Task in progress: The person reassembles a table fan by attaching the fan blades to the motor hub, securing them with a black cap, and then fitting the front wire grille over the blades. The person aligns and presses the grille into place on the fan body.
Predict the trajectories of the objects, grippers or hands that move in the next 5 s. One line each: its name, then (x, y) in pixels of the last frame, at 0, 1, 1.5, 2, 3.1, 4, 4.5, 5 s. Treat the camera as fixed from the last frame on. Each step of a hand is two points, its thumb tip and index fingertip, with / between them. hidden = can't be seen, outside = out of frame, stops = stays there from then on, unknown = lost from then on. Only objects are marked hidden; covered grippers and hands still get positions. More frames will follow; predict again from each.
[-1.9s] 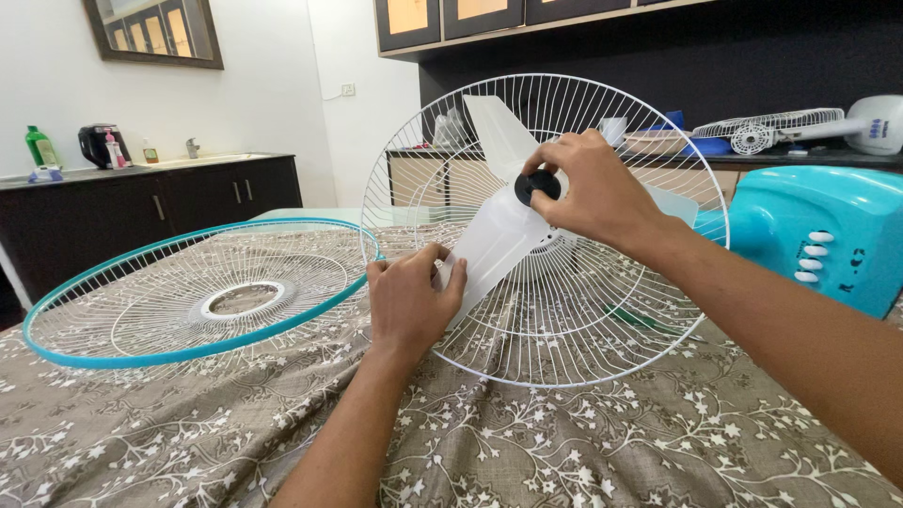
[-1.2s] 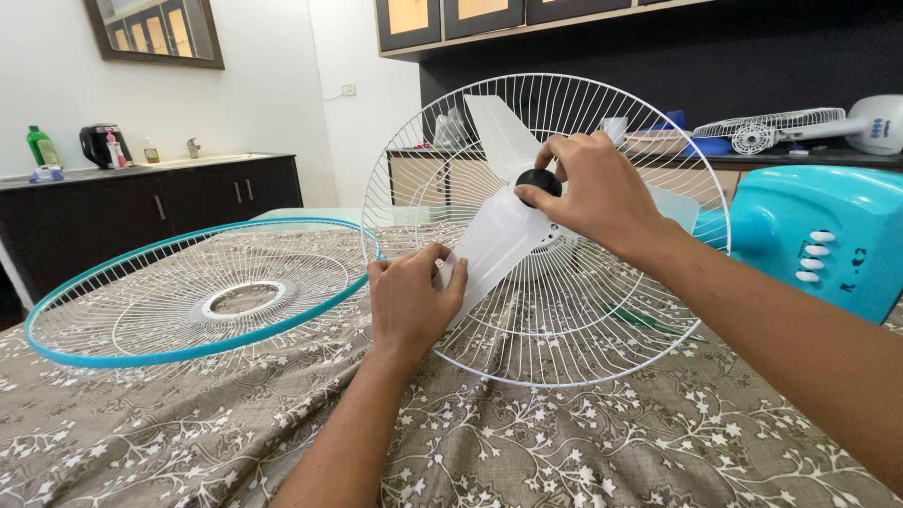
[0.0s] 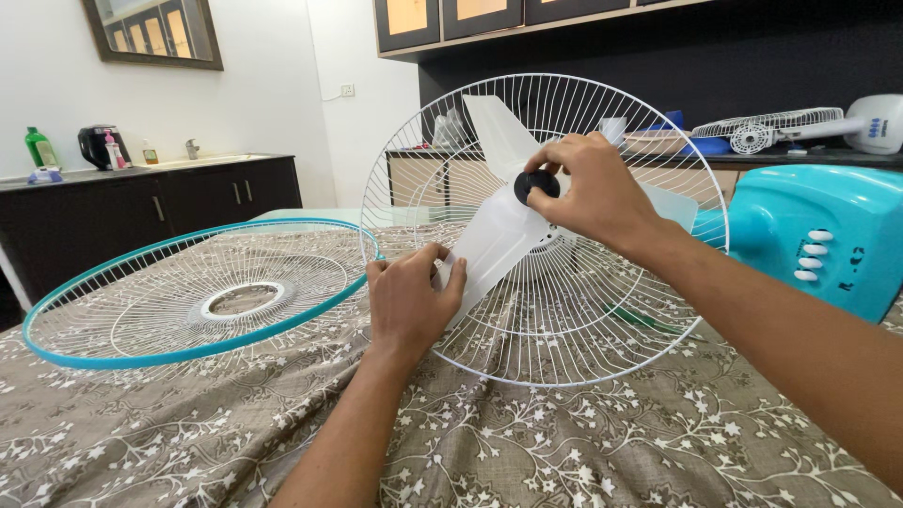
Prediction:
left hand: (462, 264)/(448, 264) (462, 264)/(448, 264) (467, 259)/(448, 260) (518, 263)/(517, 221) (554, 201)/(542, 160) (553, 209)/(541, 171) (553, 208)/(544, 170) (537, 213)/(527, 172)
right hand: (536, 197)/(534, 174) (536, 195)/(534, 178) (548, 200)/(534, 155) (523, 192)/(540, 176) (527, 192)/(546, 167) (534, 198)/(536, 170) (545, 202)/(541, 167) (542, 214)/(550, 176)

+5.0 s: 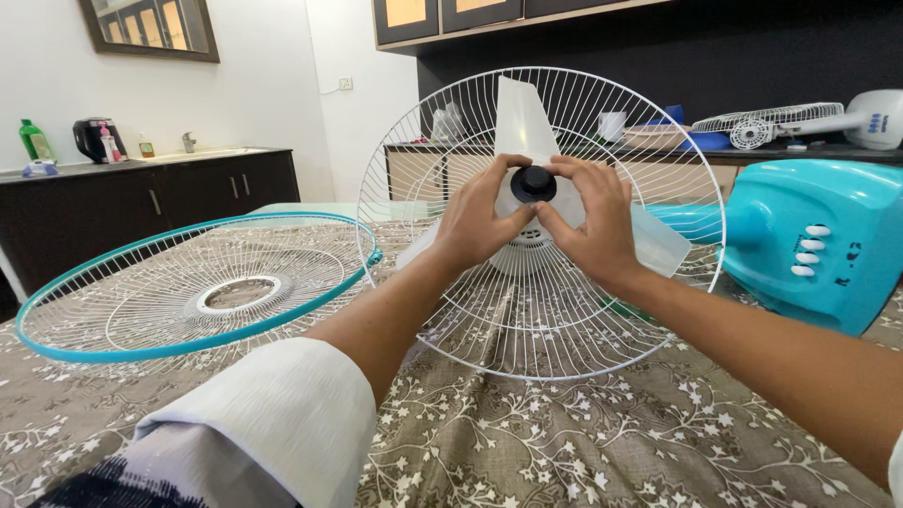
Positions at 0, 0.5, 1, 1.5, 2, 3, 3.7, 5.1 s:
left hand: (534, 209)/(525, 168) (533, 200)/(512, 173) (531, 206)/(519, 175) (528, 205)/(518, 169) (526, 197)/(510, 178) (532, 201)/(521, 178) (529, 198)/(522, 184) (543, 198)/(544, 168)
right hand: (539, 210)/(547, 172) (537, 222)/(548, 163) (541, 221)/(552, 173) (543, 224)/(560, 181) (530, 222)/(547, 171) (527, 223)/(548, 169) (524, 221)/(550, 176) (534, 219)/(556, 172)

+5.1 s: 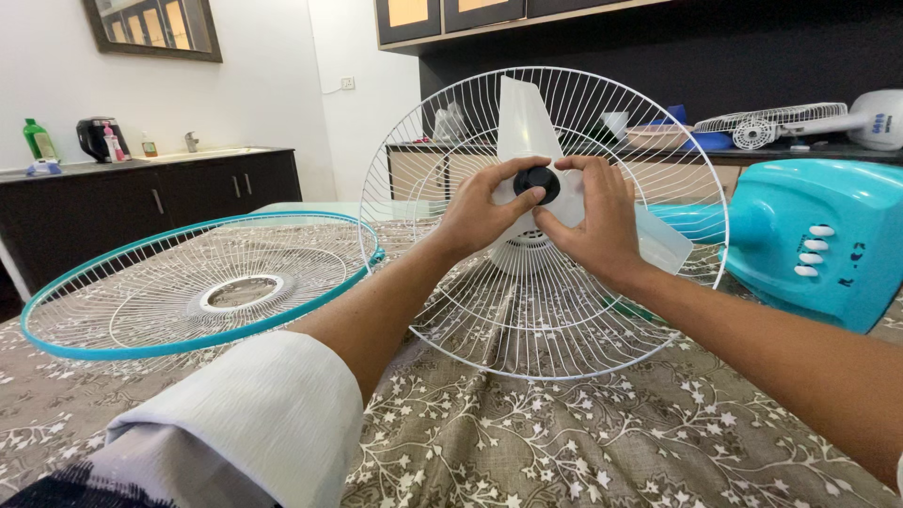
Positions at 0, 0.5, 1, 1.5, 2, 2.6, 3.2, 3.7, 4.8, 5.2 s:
left hand: (545, 196)/(546, 166) (551, 195)/(534, 171) (556, 199)/(531, 174) (547, 213)/(512, 155) (552, 220)/(506, 160) (544, 224)/(517, 159) (566, 215)/(503, 166) (557, 232)/(498, 168) (530, 241)/(511, 157) (564, 236)/(498, 173)
right hand: (536, 217)/(558, 170) (538, 216)/(556, 169) (539, 212)/(556, 174) (510, 186)/(554, 182) (510, 188)/(541, 178) (516, 191)/(540, 175) (513, 187)/(569, 177) (511, 185)/(564, 203) (513, 184)/(562, 197) (506, 177)/(553, 194)

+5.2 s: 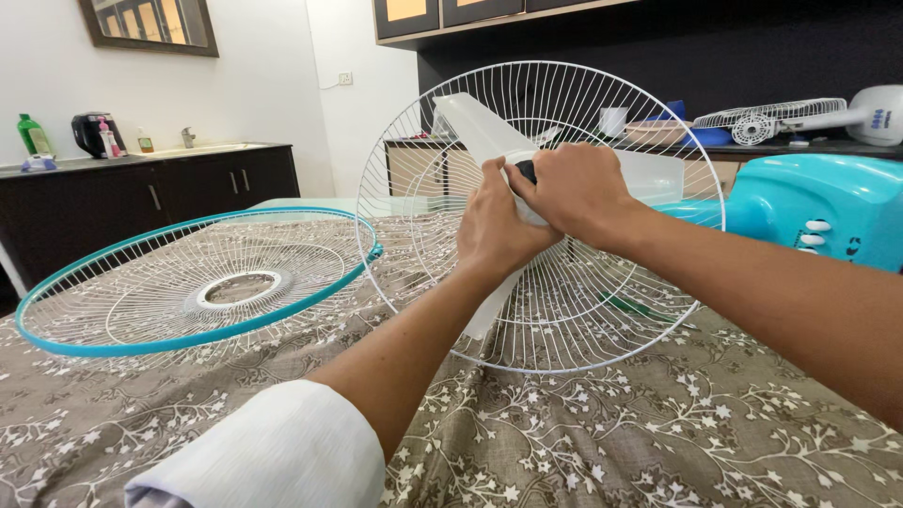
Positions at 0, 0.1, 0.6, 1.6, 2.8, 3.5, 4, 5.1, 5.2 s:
left hand: (564, 232)/(498, 168) (566, 231)/(496, 169) (535, 240)/(511, 160) (565, 230)/(495, 164) (551, 228)/(494, 201) (503, 192)/(493, 177) (532, 239)/(530, 244) (501, 239)/(502, 256) (495, 237)/(497, 255)
right hand: (506, 172)/(553, 189) (505, 171)/(545, 184) (509, 178)/(564, 193) (511, 175)/(549, 195) (532, 197)/(572, 169) (509, 200)/(533, 163) (511, 183)/(538, 160) (516, 189)/(529, 161) (515, 189)/(529, 161)

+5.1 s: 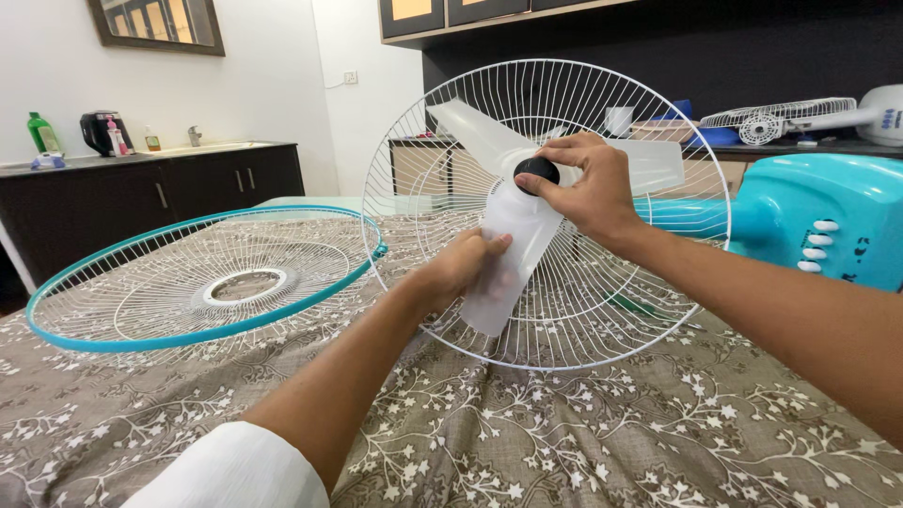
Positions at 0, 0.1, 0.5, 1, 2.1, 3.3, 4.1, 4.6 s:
left hand: (506, 237)/(507, 255) (500, 236)/(502, 254) (484, 225)/(480, 248) (490, 228)/(490, 243) (522, 248)/(514, 255) (490, 232)/(494, 257) (509, 222)/(489, 254) (488, 211)/(475, 237)
right hand: (522, 187)/(535, 160) (520, 188)/(535, 159) (524, 195)/(540, 171) (527, 193)/(535, 163) (526, 195)/(535, 166) (518, 190)/(532, 163) (562, 231)/(572, 197) (610, 183)/(616, 170)

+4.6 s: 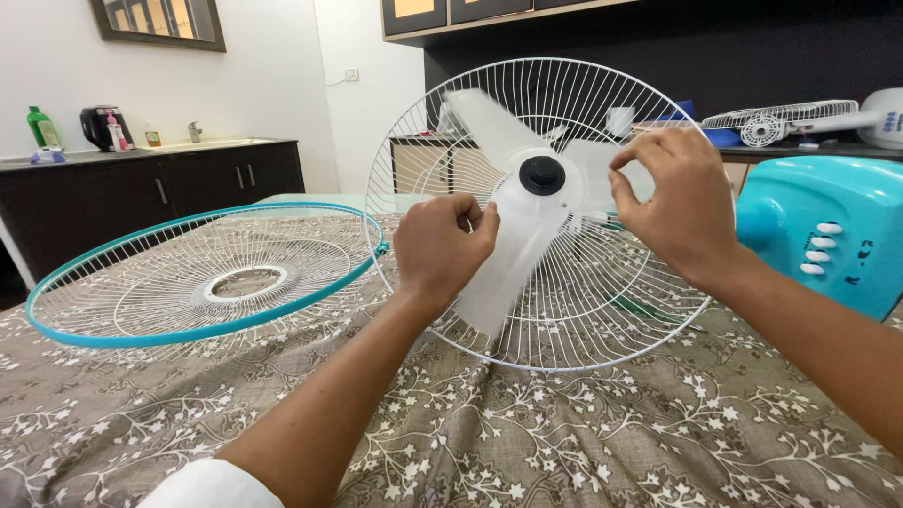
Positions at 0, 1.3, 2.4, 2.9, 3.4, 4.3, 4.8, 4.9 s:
turquoise fan body with white rear grille: (717, 220) (709, 215) (705, 220) (711, 217) (697, 210) stops
front wire grille with turquoise rim: (222, 277) (222, 277) (222, 277) (222, 277) (222, 277) (216, 269) (198, 220) (212, 188)
left hand: (490, 208)/(476, 235) (381, 239)/(369, 238) (434, 259)/(447, 268) (411, 260)/(397, 247) (407, 250)/(405, 235) (352, 289)/(352, 288) (326, 219)/(318, 205) (332, 198)/(321, 181)
right hand: (613, 181)/(618, 169) (697, 213)/(732, 171) (760, 212)/(793, 195) (812, 223)/(883, 225) (812, 227)/(874, 210) (613, 247)/(616, 232) stops

